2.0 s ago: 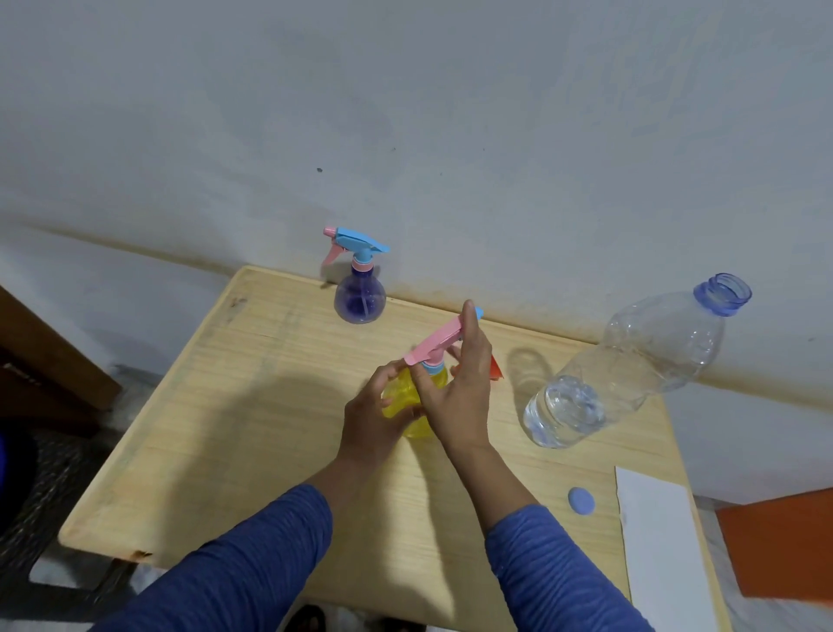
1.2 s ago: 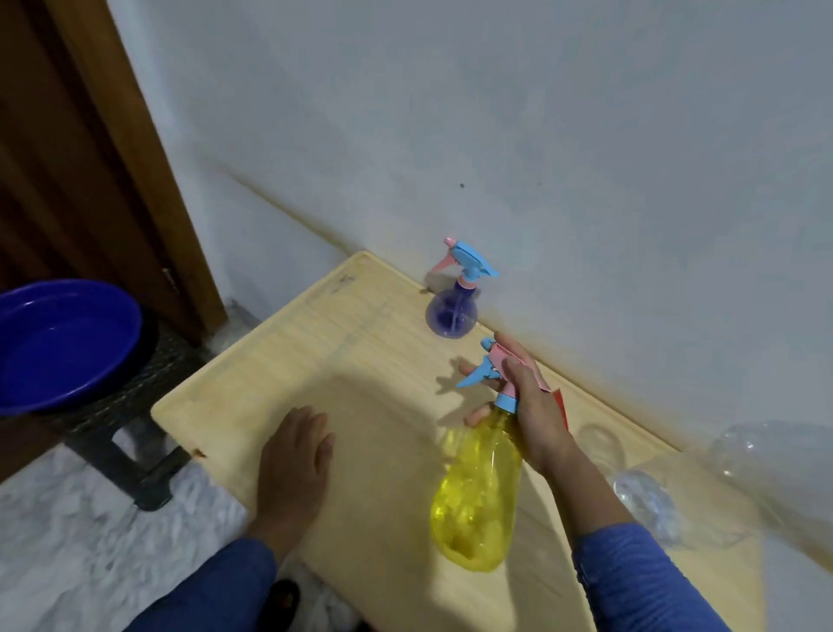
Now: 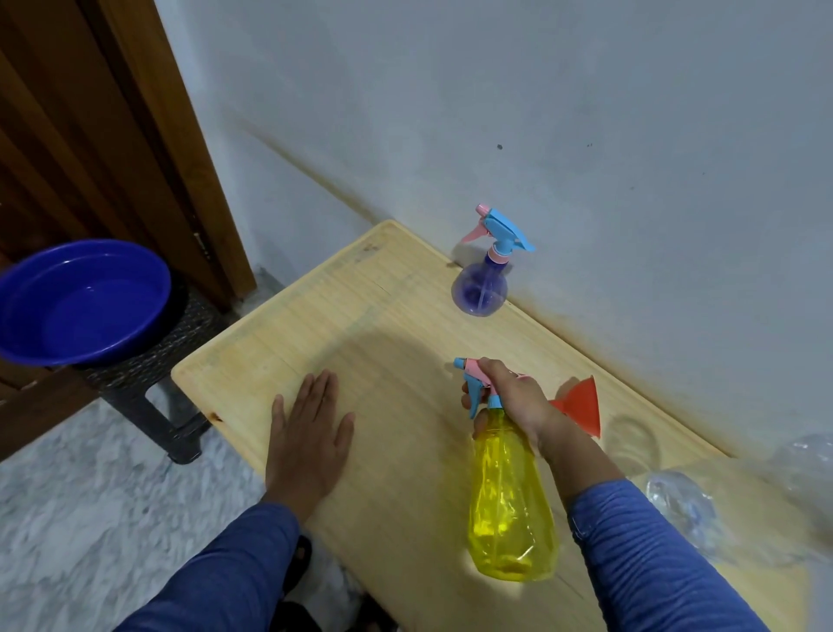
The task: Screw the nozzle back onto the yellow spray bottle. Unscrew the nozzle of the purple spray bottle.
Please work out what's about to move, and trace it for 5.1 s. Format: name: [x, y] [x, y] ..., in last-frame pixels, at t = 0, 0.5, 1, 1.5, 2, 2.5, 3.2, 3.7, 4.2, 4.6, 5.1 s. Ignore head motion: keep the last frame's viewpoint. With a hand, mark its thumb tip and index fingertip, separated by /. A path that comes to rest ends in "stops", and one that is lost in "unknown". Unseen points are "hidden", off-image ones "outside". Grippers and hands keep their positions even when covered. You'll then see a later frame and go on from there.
yellow spray bottle: [508, 489] [495, 475] [477, 403] [488, 328] [537, 342] [558, 319] stops
purple spray bottle: [480, 287] [480, 287] [480, 287] [480, 287] [480, 287] [480, 287] [480, 287] [481, 286] [482, 288] [471, 299] [489, 434]
blue spray nozzle with pink trigger: [501, 231] [501, 231] [501, 231] [501, 231] [501, 231] [501, 231] [501, 231] [503, 233] [504, 238] [495, 238] [529, 385]
left hand: [348, 413]/[327, 371] [350, 414]/[330, 371] [472, 446]/[465, 374] [479, 384]/[484, 312] [524, 360]/[526, 308] [574, 327]/[556, 304] [550, 339]/[536, 305] [466, 291]/[463, 270] [474, 289]/[495, 260] [463, 305]/[485, 287] [469, 454]/[489, 407]
right hand: [478, 359]/[465, 385] [501, 348]/[477, 351] [521, 290]/[505, 279] [487, 328]/[536, 290] [557, 349]/[601, 321] [578, 328]/[606, 302] [546, 344]/[570, 335] [500, 319]/[509, 322] [480, 286]/[496, 275] [476, 291]/[489, 283] [486, 430]/[500, 429]

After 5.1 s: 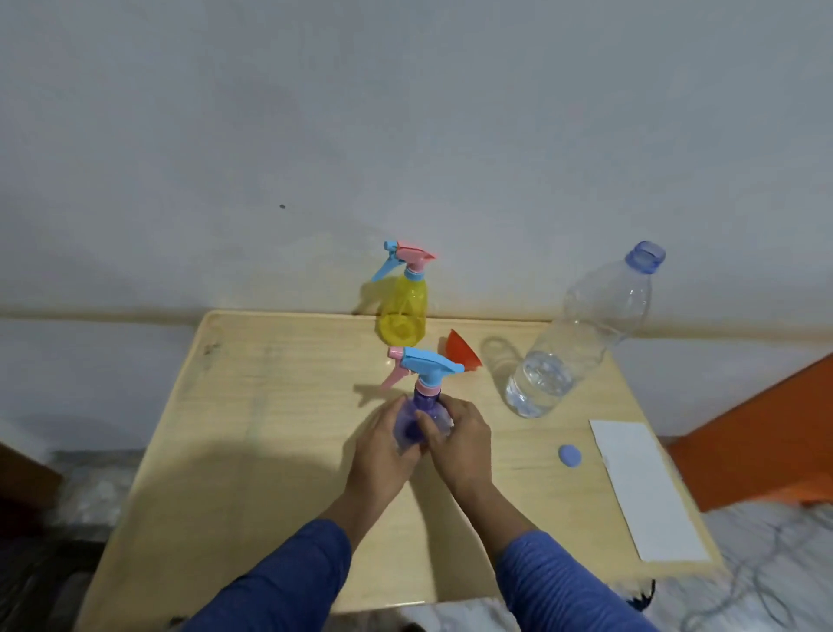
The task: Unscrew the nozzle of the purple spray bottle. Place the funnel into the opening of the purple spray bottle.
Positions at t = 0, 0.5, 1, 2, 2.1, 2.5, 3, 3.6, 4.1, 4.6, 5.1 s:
purple spray bottle: [422, 418] [437, 443] [428, 440] [433, 441] [433, 440] [439, 436] stops
blue spray nozzle with pink trigger: [428, 365] [456, 399] [462, 410] [462, 406] [464, 406] [451, 350] [437, 277] [479, 394] [474, 394] [482, 401] [482, 401]
red plastic funnel: [461, 352] [461, 352] [461, 352] [461, 352] [461, 352] [461, 352] [461, 352] [461, 352] [461, 352] [453, 349] [460, 332]
left hand: [420, 442]/[410, 399] [449, 462]/[431, 416] [447, 464]/[435, 417] [452, 464]/[436, 418] [452, 463]/[437, 416] [452, 466]/[437, 415] [448, 466]/[435, 417] [468, 455]/[435, 415] [465, 455]/[427, 414] [469, 453]/[433, 410] [467, 459]/[431, 414]
right hand: [421, 416]/[428, 409] [445, 431]/[476, 382] [453, 423]/[456, 373] [450, 424]/[462, 359] [453, 418]/[459, 361] [443, 373]/[462, 314] [441, 295]/[449, 244] [482, 412]/[490, 384] [476, 396]/[484, 373] [469, 349]/[472, 343] [476, 346]/[473, 335]

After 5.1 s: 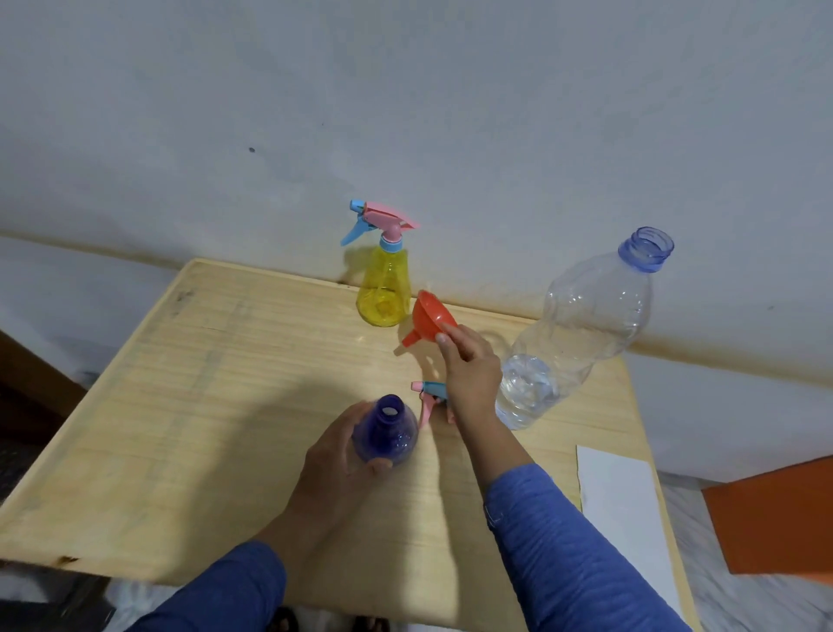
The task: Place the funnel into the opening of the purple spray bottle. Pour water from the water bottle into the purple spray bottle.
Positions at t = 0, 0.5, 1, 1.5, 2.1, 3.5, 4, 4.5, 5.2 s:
red plastic funnel: [431, 318] [408, 370] [389, 396] stops
large clear plastic water bottle: [582, 330] [582, 330] [582, 330] [582, 330] [559, 319] [580, 408] [590, 403] [584, 400] [557, 391]
right hand: [443, 336]/[444, 324] [437, 390]/[431, 368] [416, 427]/[409, 403] [542, 383]/[630, 348] [522, 323]/[634, 272] [549, 409]/[496, 341] [559, 402]/[498, 340] [552, 392]/[494, 329] [532, 399]/[538, 292]

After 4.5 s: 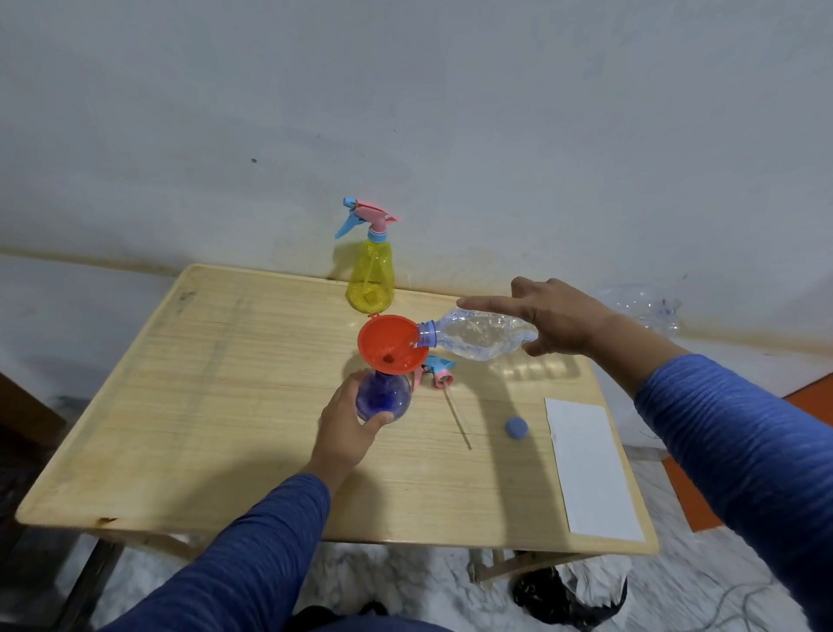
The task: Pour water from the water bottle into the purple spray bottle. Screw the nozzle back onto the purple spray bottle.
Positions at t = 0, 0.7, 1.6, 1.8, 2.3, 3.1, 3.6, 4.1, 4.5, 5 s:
red plastic funnel: [392, 344] [392, 344] [392, 344] [392, 344] [392, 344] [390, 343] [388, 343] [393, 332] [391, 329] [409, 292]
large clear plastic water bottle: [541, 327] [521, 322] [552, 308] [549, 309] [554, 303] stops
right hand: [519, 335]/[471, 279] [504, 339]/[501, 249] [519, 309]/[621, 270] [515, 319]/[621, 276] [483, 361]/[509, 339] [372, 377]/[415, 320] [379, 379]/[401, 325] [403, 353]/[397, 339] [404, 346]/[400, 334] [433, 292]/[428, 287]

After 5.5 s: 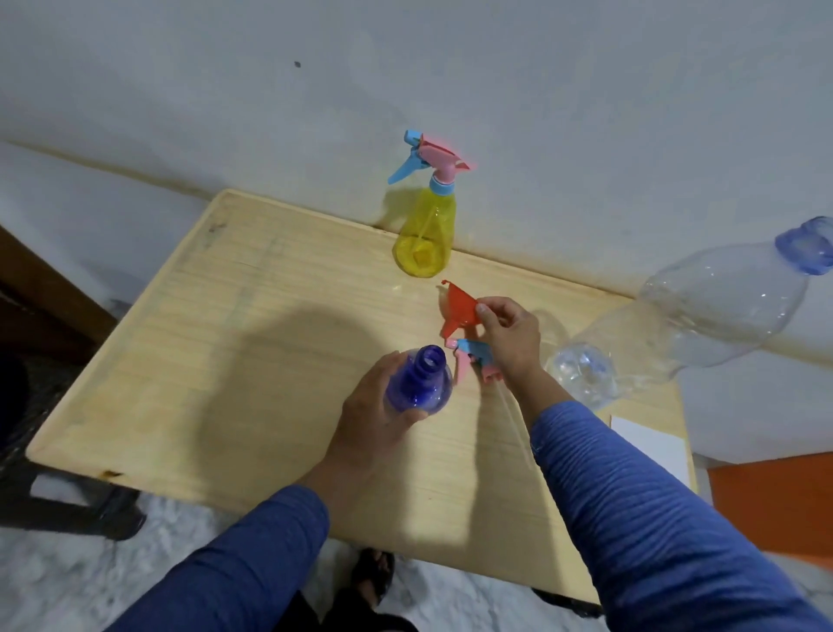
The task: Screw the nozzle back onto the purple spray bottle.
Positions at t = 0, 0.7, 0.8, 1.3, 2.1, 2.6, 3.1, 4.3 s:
blue spray nozzle with pink trigger: [474, 352] [477, 356] [480, 359] [531, 251] [463, 291] [430, 338] [430, 341] [445, 341]
right hand: [481, 307]/[475, 304] [485, 370]/[495, 341] [488, 370]/[500, 344] [523, 279]/[570, 212] [442, 319]/[483, 276] [419, 362]/[446, 321] [419, 360]/[457, 302] [426, 367]/[426, 326]

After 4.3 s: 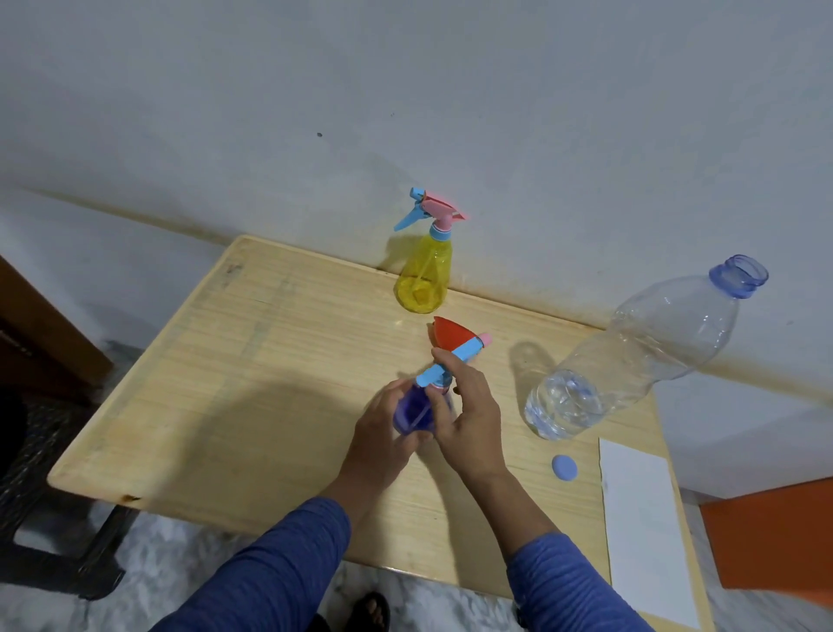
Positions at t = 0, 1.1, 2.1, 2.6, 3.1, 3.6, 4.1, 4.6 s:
purple spray bottle: [415, 410] [411, 408] [410, 388] [424, 438] [424, 434] [430, 434] [413, 419] [440, 397]
blue spray nozzle with pink trigger: [452, 361] [447, 362] [472, 315] [400, 339] [389, 346] [390, 348] [414, 325] [463, 314]
left hand: [431, 432]/[415, 383] [430, 424]/[415, 381] [335, 407]/[309, 376] [274, 418]/[255, 404] [274, 418]/[254, 400] [275, 417]/[253, 401] [277, 416]/[257, 401] [457, 409]/[447, 360]
right hand: [433, 387]/[433, 350] [423, 379]/[444, 336] [446, 328]/[490, 281] [402, 326]/[384, 321] [387, 334]/[364, 338] [385, 336]/[367, 338] [406, 323]/[392, 309] [453, 309]/[446, 282]

